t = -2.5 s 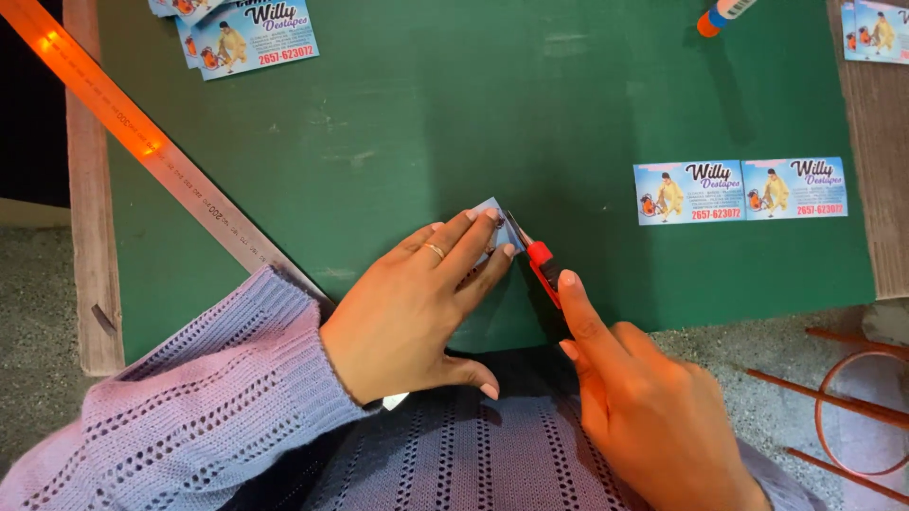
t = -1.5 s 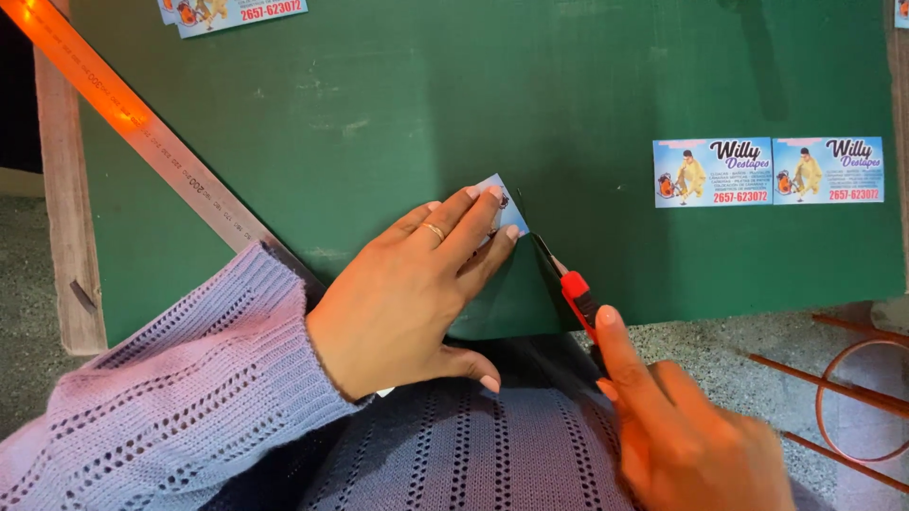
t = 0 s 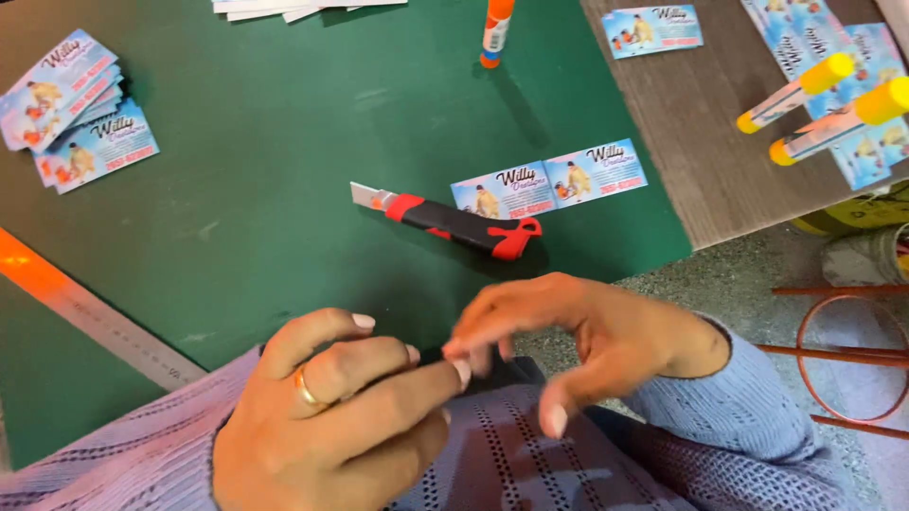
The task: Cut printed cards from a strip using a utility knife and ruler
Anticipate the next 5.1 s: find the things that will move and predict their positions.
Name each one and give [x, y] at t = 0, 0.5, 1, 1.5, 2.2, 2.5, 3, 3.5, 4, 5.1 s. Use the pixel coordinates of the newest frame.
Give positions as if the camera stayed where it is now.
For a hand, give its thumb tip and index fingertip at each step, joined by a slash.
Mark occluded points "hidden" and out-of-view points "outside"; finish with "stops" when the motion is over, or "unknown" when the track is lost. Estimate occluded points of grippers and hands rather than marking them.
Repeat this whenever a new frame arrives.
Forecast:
red and black utility knife: [452, 224] [452, 224] [452, 224] [505, 167] [596, 232] [585, 230] [570, 228] [575, 235] [585, 263] [586, 267]
blue printed card: hidden [666, 0] [653, 30] stops
blue printed card: [503, 194] [503, 194] [503, 194] [503, 194] [504, 191] [503, 189] [499, 185] [496, 186] [499, 187] [350, 245]
left hand: [446, 398]/[427, 428] [404, 459]/[425, 435] [293, 455]/[365, 413] [387, 432]/[408, 394] [546, 298]/[542, 201] [546, 308]/[540, 201] [543, 318]/[543, 205] [542, 318]/[543, 204] [542, 319]/[543, 203] [331, 229]/[363, 209]
right hand: [521, 424]/[448, 363] outside unknown

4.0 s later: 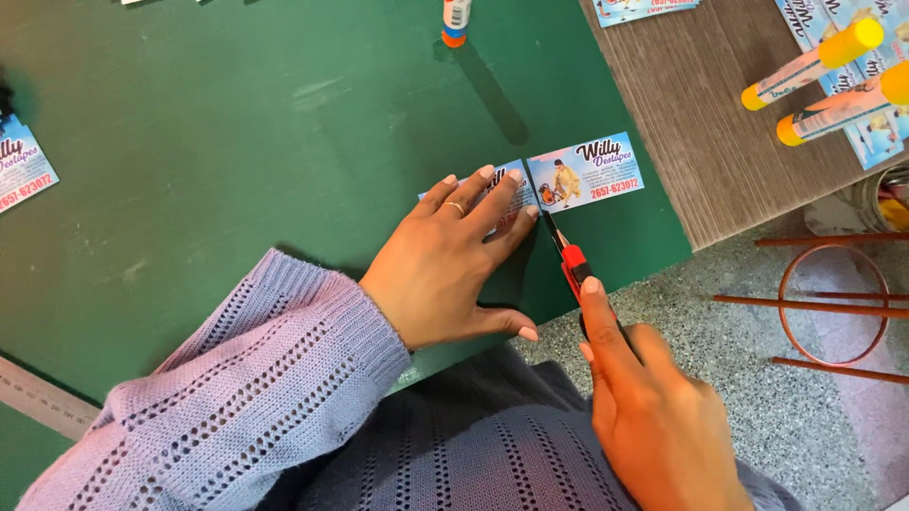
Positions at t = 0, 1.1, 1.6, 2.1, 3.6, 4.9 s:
red and black utility knife: [581, 280] [586, 288] [486, 302] [419, 314] [410, 338] [504, 210]
blue printed card: [480, 196] [313, 272] [291, 296] [287, 310] [286, 301] [283, 320]
left hand: [536, 341]/[532, 210] [289, 259]/[325, 230] [361, 374]/[320, 291] [383, 434]/[340, 307] [378, 455]/[330, 297] [449, 432]/[454, 350]
right hand: [591, 350]/[591, 286] [596, 340]/[611, 276] [510, 370]/[507, 292] [448, 375]/[440, 297] [432, 408]/[422, 343] [524, 265]/[516, 218]

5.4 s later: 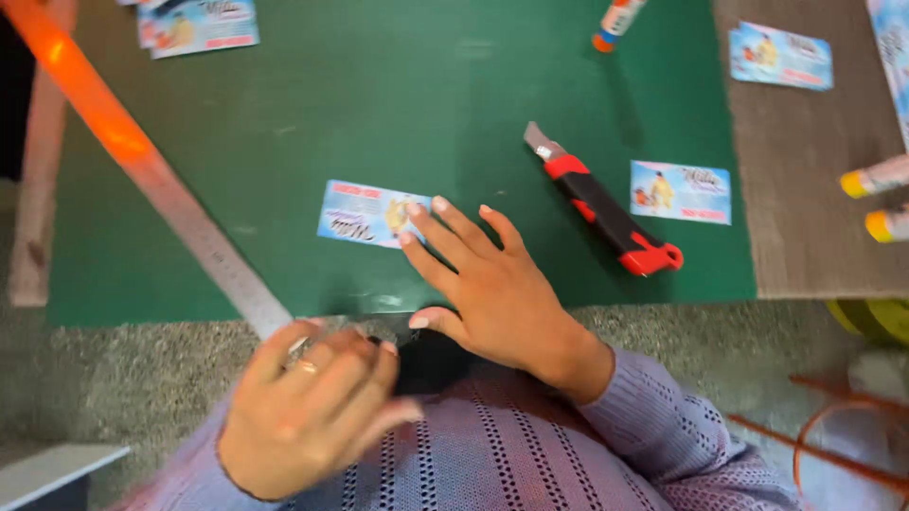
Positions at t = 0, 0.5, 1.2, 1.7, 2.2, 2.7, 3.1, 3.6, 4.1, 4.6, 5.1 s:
red and black utility knife: [601, 206] [601, 206] [601, 206] [601, 206] [601, 206] [601, 206] [601, 206] [601, 206] [601, 206] [601, 206] [541, 177]
long metal ruler: [146, 168] [146, 168] [376, 197] [375, 139] [378, 144] [382, 146] [385, 148] stops
blue printed card: [374, 216] [357, 205] [359, 210] [370, 175] [373, 169] [373, 169] [374, 170] [374, 171] [375, 171] [375, 171] [370, 176]
left hand: [429, 408]/[392, 353] [270, 346]/[278, 324] [378, 277]/[377, 278] [383, 235]/[389, 189] [362, 166]/[362, 141] [347, 169]/[381, 143] [337, 169]/[380, 141] [342, 161]/[381, 139] [345, 166]/[381, 142] [352, 171]/[381, 141] [417, 252]/[380, 134]
right hand: [413, 320]/[411, 238] [337, 340]/[334, 253] [442, 309]/[432, 313] [432, 302]/[415, 268] [395, 350]/[404, 266] [396, 343]/[412, 266] [391, 346]/[410, 264] [392, 346]/[410, 262] [412, 321]/[410, 265] [460, 305]/[425, 276] [541, 238]/[563, 171]

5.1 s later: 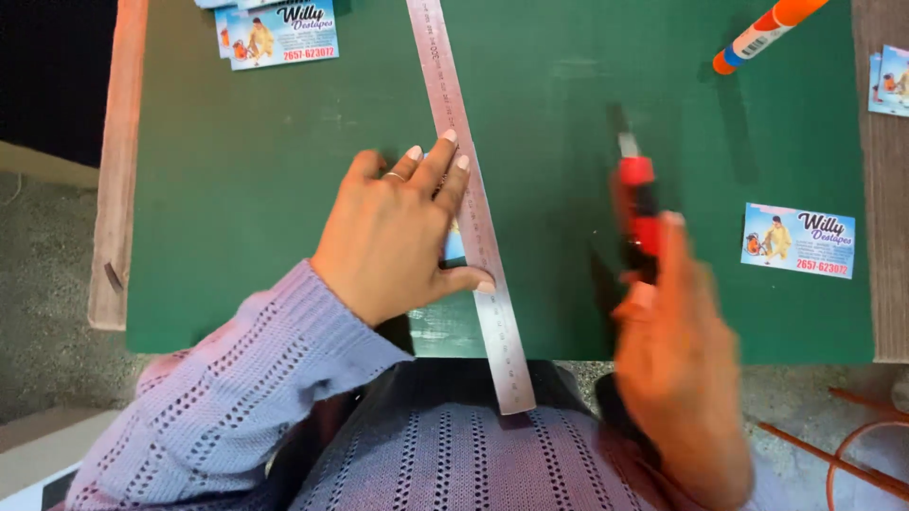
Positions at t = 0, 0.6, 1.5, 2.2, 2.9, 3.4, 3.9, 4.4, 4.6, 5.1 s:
red and black utility knife: [642, 220] [504, 222] [522, 300] [660, 204] [672, 224] stops
long metal ruler: [464, 177] [476, 173] [488, 204] [473, 188] [451, 154] [492, 137] [492, 99] stops
blue printed card: [450, 210] [439, 201] [441, 199] [437, 218] [427, 208] [442, 428] outside [904, 100] [903, 122] outside
small stack of printed cards: [889, 82] [889, 82] [889, 82] [889, 82] [889, 82] [889, 82] [889, 82] outside outside outside
left hand: [493, 288]/[460, 160] [500, 293]/[471, 159] [503, 298]/[467, 164] [473, 321]/[427, 166] [465, 377]/[445, 241] [396, 459]/[421, 460] [494, 395]/[505, 393] [515, 322]/[515, 338] [514, 323]/[515, 333] [515, 323]/[516, 330]
right hand: [640, 290]/[669, 215] [516, 276]/[518, 204] [544, 384]/[541, 309] [588, 266]/[625, 192] [477, 395]/[459, 373] [519, 441]/[532, 331] outside [887, 139]/outside [879, 148]/[897, 99] [880, 150]/outside

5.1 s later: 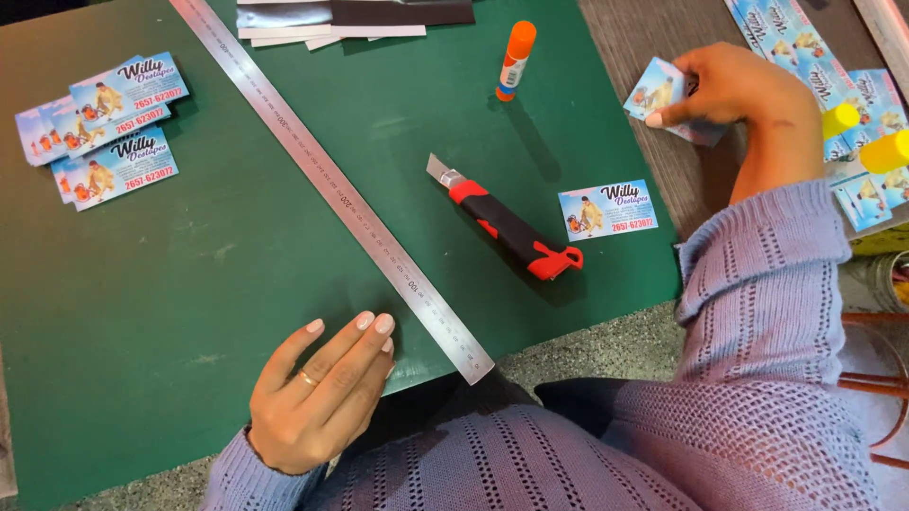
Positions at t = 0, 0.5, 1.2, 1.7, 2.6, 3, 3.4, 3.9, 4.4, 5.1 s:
blue printed card: [668, 97] [643, 96] [438, 449] [506, 428] [517, 413] [505, 437] [537, 409] hidden hidden hidden
small stack of printed cards: [672, 102] [645, 99] [441, 452] [513, 431] [522, 413] [510, 439] [538, 417] [394, 403] [426, 391] [438, 375]
small stack of printed cards: [875, 99] [875, 99] [875, 99] [875, 99] [873, 100] [784, 194] [575, 414] [392, 441] [419, 412] [434, 386]
left hand: [382, 349]/[389, 356] [389, 372]/[386, 332] [469, 493]/[518, 428] [509, 510]/[571, 377] [555, 476]/[569, 353] [561, 445]/[514, 326] [587, 498]/[541, 302] [436, 491]/[443, 284] [404, 400]/[465, 355] [429, 375]/[453, 359]
right hand: [658, 121]/[679, 106] [706, 126]/[654, 94] [481, 455]/[447, 432] outside [835, 100]/[861, 109] outside [582, 382]/[524, 316] [495, 431]/[491, 355] [444, 416]/[477, 413] [402, 422]/[434, 406]

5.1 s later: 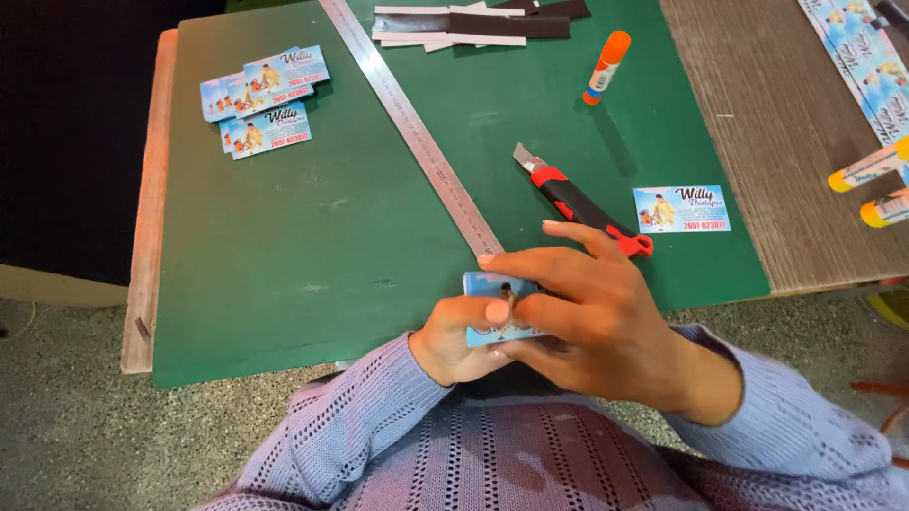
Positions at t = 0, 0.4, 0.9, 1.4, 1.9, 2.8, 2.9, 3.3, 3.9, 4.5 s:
red and black utility knife: [578, 204] [578, 204] [578, 204] [578, 204] outside [743, 271] [727, 233] [707, 209] stops
long metal ruler: [420, 142] [420, 142] [420, 142] [420, 142] [420, 142] [420, 142] [420, 142] [443, 164] [480, 142] [435, 167]
blue printed card: [682, 209] [682, 209] [682, 209] [682, 209] [685, 206] [546, 227] [547, 226] [547, 224] [509, 234] [469, 235]
small stack of printed cards: [518, 305] [506, 303] [776, 55] [767, 70] stops
small stack of printed cards: [518, 305] [506, 302] [776, 55] [767, 70] stops
left hand: [506, 313]/[528, 306] [493, 308]/[525, 296] [482, 301]/[531, 234] [531, 336]/[536, 288] [652, 281]/[671, 247] [543, 281]/[559, 223] [547, 268]/[557, 210] [496, 354]/[448, 352] [532, 298]/[527, 240] [461, 260]/[450, 226]
right hand: [490, 327]/[517, 320] [510, 327]/[528, 315] [742, 84]/[781, 69] [642, 178]/[674, 129] [901, 286]/[903, 256] [711, 300]/[755, 261] [701, 268]/[738, 225] [543, 355]/[528, 303] [575, 315]/[568, 273] [506, 359]/[506, 326]

